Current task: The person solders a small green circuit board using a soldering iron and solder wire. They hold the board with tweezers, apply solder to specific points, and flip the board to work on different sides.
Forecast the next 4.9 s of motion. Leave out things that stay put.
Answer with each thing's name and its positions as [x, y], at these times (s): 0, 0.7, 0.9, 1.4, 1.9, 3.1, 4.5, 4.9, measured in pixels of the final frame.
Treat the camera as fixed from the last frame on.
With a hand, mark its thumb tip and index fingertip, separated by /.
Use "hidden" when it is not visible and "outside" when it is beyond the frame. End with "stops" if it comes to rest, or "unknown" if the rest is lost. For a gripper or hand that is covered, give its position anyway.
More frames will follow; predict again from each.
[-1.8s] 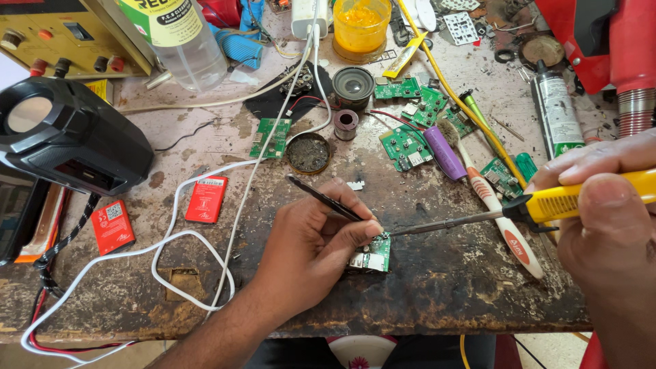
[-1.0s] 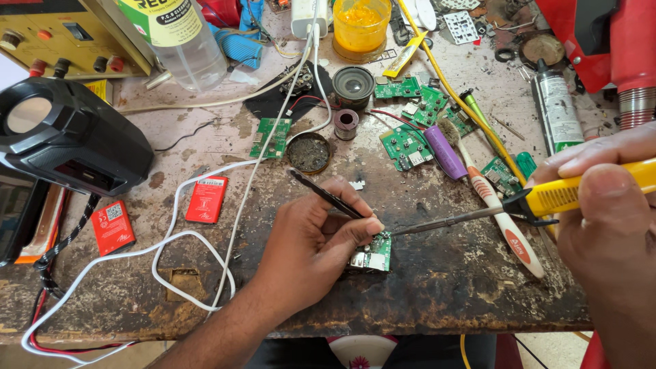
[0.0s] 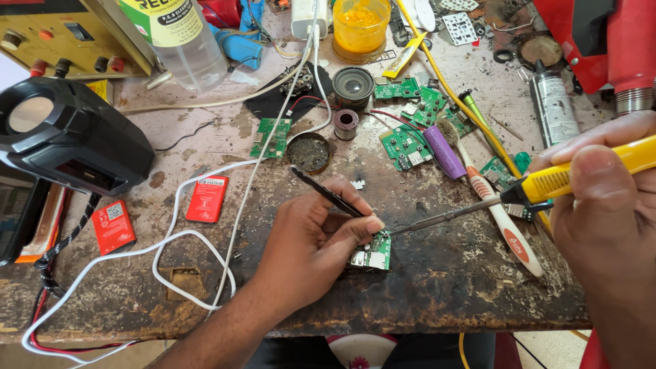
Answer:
yellow soldering iron: [538, 187] [538, 188] [539, 188] [541, 186] [540, 182] [541, 182] [575, 167] [596, 152]
black tweezers: [334, 198] [333, 199] [332, 199] [333, 200] [332, 199] [334, 195] [330, 193] [317, 192]
left hand: [373, 225]/[363, 222] [373, 223]/[361, 219] [373, 224]/[361, 220] [372, 224]/[362, 220] [371, 225]/[362, 219] [372, 223]/[363, 218] [372, 224]/[362, 213] [366, 222]/[354, 204]
right hand: [595, 161]/[578, 174] [598, 163]/[576, 174] [597, 163]/[579, 173] [591, 158]/[582, 170] [597, 158]/[582, 170] [595, 152]/[578, 168] [641, 150]/[606, 167] [643, 156]/[603, 151]

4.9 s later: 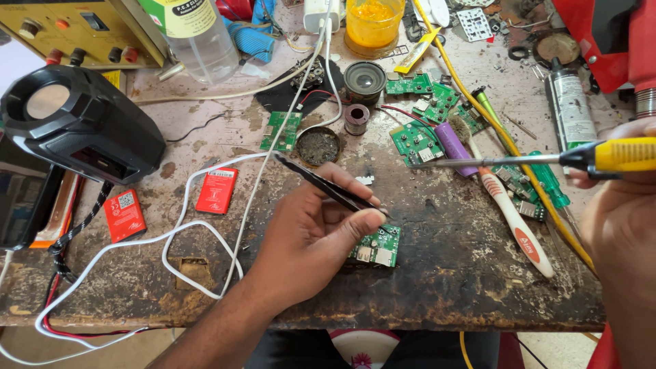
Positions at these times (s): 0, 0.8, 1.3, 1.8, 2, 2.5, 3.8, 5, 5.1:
yellow soldering iron: [610, 155] [446, 189] [449, 180] [479, 171] [476, 176] [475, 183] [477, 191] [473, 184] [468, 174]
black tweezers: [328, 187] [293, 179] [286, 177] [290, 172] [320, 173] [362, 199] [368, 193] [362, 181] [359, 181]
small green circuit board: [377, 246] [357, 235] [358, 239] [370, 236] [368, 240] [362, 235] [360, 233] [387, 204] [386, 208]
left hand: [375, 218]/[363, 200] [336, 190]/[323, 181] [325, 183]/[316, 176] [308, 192]/[320, 183] [335, 205]/[340, 200] [375, 240]/[371, 211] [374, 234]/[369, 219] [365, 196]/[371, 172] [366, 199]/[374, 174]
right hand: outside/[617, 154] [388, 267]/[422, 220] [391, 262]/[425, 214] [405, 264]/[457, 211] [405, 265]/[452, 216] [402, 269]/[444, 224] [397, 274]/[435, 231] [371, 239]/[433, 208] [375, 242]/[435, 206]

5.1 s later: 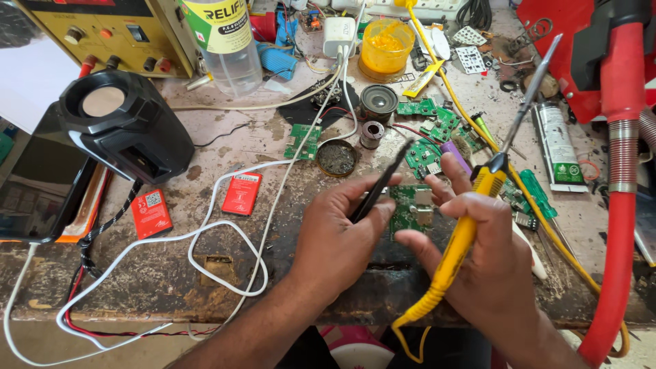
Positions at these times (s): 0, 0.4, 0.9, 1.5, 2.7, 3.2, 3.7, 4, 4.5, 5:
yellow soldering iron: [488, 181] [477, 176] [526, 190] [602, 228] [601, 253] [568, 111] [567, 144] [523, 131] [504, 116] [505, 114]
black tweezers: [379, 188] [364, 187] [354, 188] [387, 176] stops
left hand: [391, 202]/[397, 180] [379, 207]/[365, 185] [366, 230]/[367, 192] [378, 237]/[373, 220] [379, 230]/[383, 222] [377, 227]/[385, 217] [374, 222]/[384, 212] stops
right hand: [399, 241]/[459, 208] [409, 239]/[452, 203] [473, 241]/[492, 196] [642, 272]/[597, 247] outside/[618, 241] [639, 109]/[607, 114] [614, 166]/[584, 162] [570, 117]/[561, 121] [548, 105]/[551, 108] [552, 94]/[547, 98]

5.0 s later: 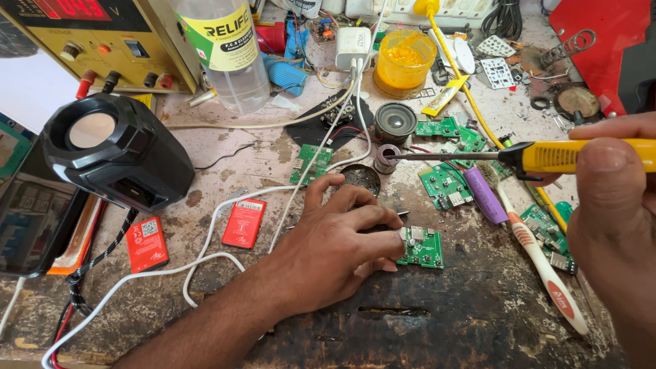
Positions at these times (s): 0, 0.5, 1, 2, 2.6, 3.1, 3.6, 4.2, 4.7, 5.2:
yellow soldering iron: [539, 157] [540, 156] [535, 156] [533, 155] [532, 156] [621, 230] [567, 252] [573, 254] [576, 261] [569, 265]
right hand: [600, 143]/[589, 139] [597, 142]/[589, 141] [590, 142]/[587, 143] [590, 144]/[582, 139] [590, 142]/[581, 135] [617, 210]/[607, 211] [630, 227]/[606, 236] [652, 241]/[607, 250] [649, 252]/[607, 246] [648, 252]/[604, 246]

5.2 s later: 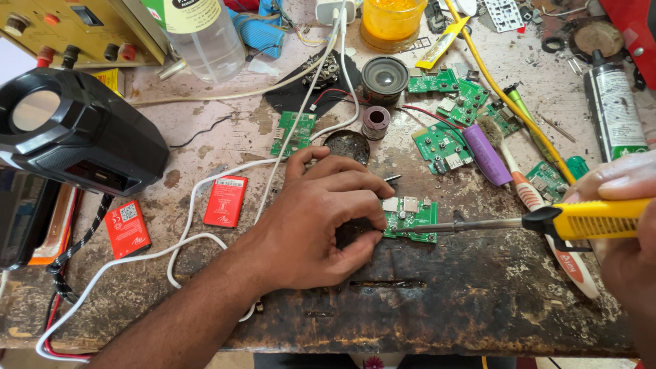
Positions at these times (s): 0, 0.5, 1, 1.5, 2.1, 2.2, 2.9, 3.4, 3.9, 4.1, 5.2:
yellow soldering iron: [571, 221] [567, 225] [563, 228] [562, 227] [561, 227] [558, 227] [562, 223] [557, 221] [560, 223] [559, 224] [565, 226]
right hand: outside/[610, 199] outside/[604, 207] [655, 215]/[603, 209] [655, 208]/[603, 210] [650, 205]/[601, 211] [649, 206]/[600, 215] [640, 199]/[602, 205] [641, 193]/[600, 208] [650, 203]/[601, 215] stops

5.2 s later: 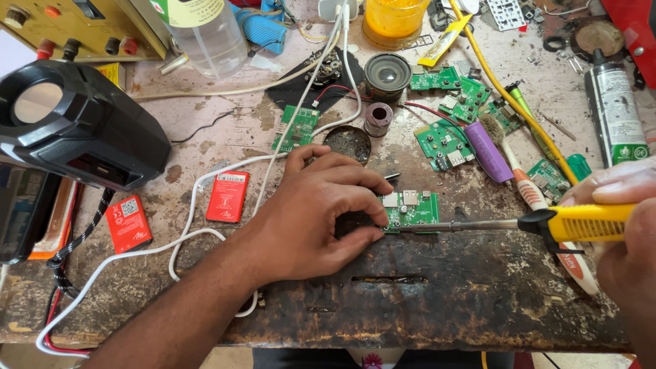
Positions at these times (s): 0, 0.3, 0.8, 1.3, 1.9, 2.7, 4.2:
right hand: [650, 200]/[603, 211] [652, 207]/[608, 214] [646, 208]/[606, 213] [655, 210]/[609, 216] [651, 202]/[606, 212] [648, 204]/[605, 213] [628, 212]/[600, 211]

